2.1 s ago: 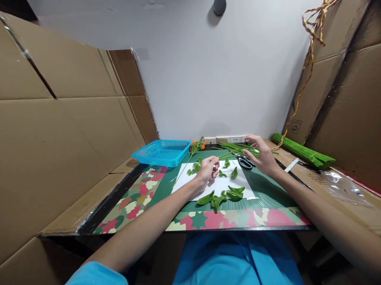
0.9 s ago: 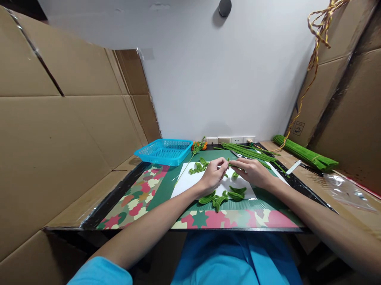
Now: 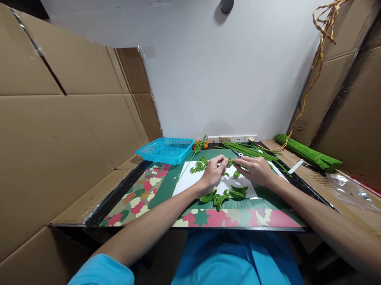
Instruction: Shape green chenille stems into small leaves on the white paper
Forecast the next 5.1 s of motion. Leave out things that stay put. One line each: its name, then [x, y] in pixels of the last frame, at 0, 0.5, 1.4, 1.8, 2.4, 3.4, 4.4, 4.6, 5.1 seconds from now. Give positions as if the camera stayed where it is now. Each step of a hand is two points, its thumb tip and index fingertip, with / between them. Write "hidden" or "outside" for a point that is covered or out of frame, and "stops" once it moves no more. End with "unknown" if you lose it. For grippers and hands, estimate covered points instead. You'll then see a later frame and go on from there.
left hand: [229, 158]/[228, 167] [224, 154]/[222, 162] [223, 153]/[219, 162] [222, 152]/[219, 161] [218, 150]/[216, 159] [217, 149]/[214, 159] [216, 150]/[213, 159] stops
right hand: [236, 165]/[232, 163] [237, 164]/[233, 161] [236, 164]/[236, 164] [235, 165]/[236, 165] [237, 161]/[243, 165] [242, 159]/[244, 164] stops

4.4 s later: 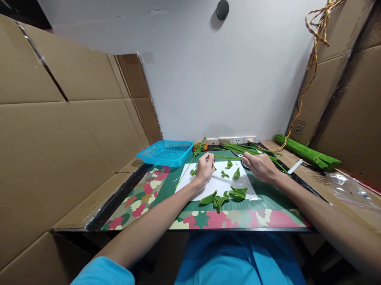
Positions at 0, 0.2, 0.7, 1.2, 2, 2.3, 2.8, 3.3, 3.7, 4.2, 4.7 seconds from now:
left hand: [216, 152]/[213, 161] [216, 152]/[214, 161] [217, 154]/[214, 162] [216, 154]/[213, 162] [218, 157]/[215, 163] [219, 158]/[216, 164] [219, 157]/[217, 164] [218, 154]/[218, 163] [225, 157]/[224, 156] [228, 159]/[227, 164] [228, 161]/[226, 166]
right hand: [243, 159]/[247, 165] [244, 158]/[248, 164] [242, 159]/[246, 165] [243, 159]/[247, 164] [245, 158]/[253, 166] [246, 157]/[254, 165] [245, 155]/[253, 163] [246, 154]/[254, 162] [238, 164]/[245, 169] [232, 167]/[241, 174] [233, 167]/[240, 174]

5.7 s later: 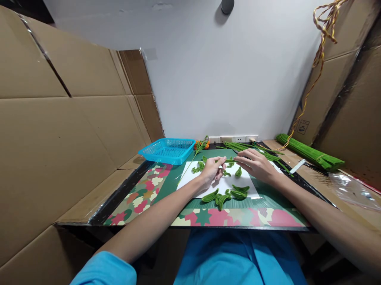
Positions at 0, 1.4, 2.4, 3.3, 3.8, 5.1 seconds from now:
left hand: [229, 156]/[225, 164] [231, 160]/[230, 167] [233, 160]/[232, 164] [231, 160]/[229, 165] [232, 161]/[230, 167] [236, 162]/[233, 166]

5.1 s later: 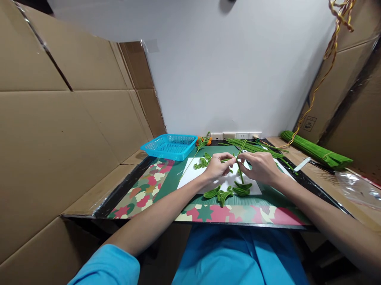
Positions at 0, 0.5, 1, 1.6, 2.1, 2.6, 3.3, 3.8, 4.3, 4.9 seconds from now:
right hand: [241, 161]/[240, 161] [241, 162]/[238, 161] [243, 160]/[236, 156] [243, 162]/[238, 159] [242, 162]/[239, 162] [242, 163]/[238, 162] [241, 162]/[236, 159] [241, 162]/[237, 161] [239, 159]/[241, 165] [239, 152]/[241, 161]

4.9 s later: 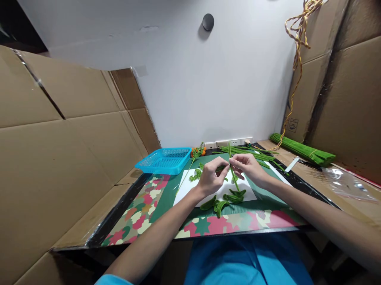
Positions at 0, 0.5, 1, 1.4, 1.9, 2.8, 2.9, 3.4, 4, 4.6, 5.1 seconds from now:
right hand: [230, 161]/[234, 169] [234, 166]/[230, 163] [234, 165]/[229, 167] [230, 165]/[231, 173] [228, 165]/[229, 172] [233, 165]/[235, 172] [232, 164]/[237, 173] [229, 163]/[238, 174] [233, 160]/[237, 168] [232, 161]/[236, 171] [233, 162]/[241, 170]

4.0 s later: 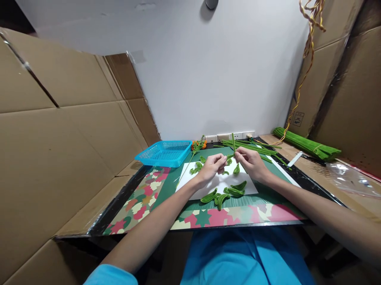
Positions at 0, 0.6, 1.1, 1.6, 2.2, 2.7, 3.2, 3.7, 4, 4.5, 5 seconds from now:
left hand: [229, 156]/[225, 165] [228, 158]/[226, 163] [227, 162]/[224, 166] [230, 161]/[226, 164] [223, 153]/[220, 158] [224, 153]/[220, 156] [229, 157]/[225, 160] [223, 154]/[220, 159] [224, 155]/[221, 158] [226, 156]/[222, 157] [236, 168]/[233, 168]
right hand: [234, 154]/[238, 161] [234, 154]/[237, 165] [235, 155]/[242, 164] [233, 155]/[237, 163] [237, 148]/[235, 154] [233, 154]/[234, 157] [236, 152]/[235, 148] [234, 158]/[231, 159] [235, 160]/[231, 160] [233, 159]/[234, 158] [235, 152]/[236, 154]

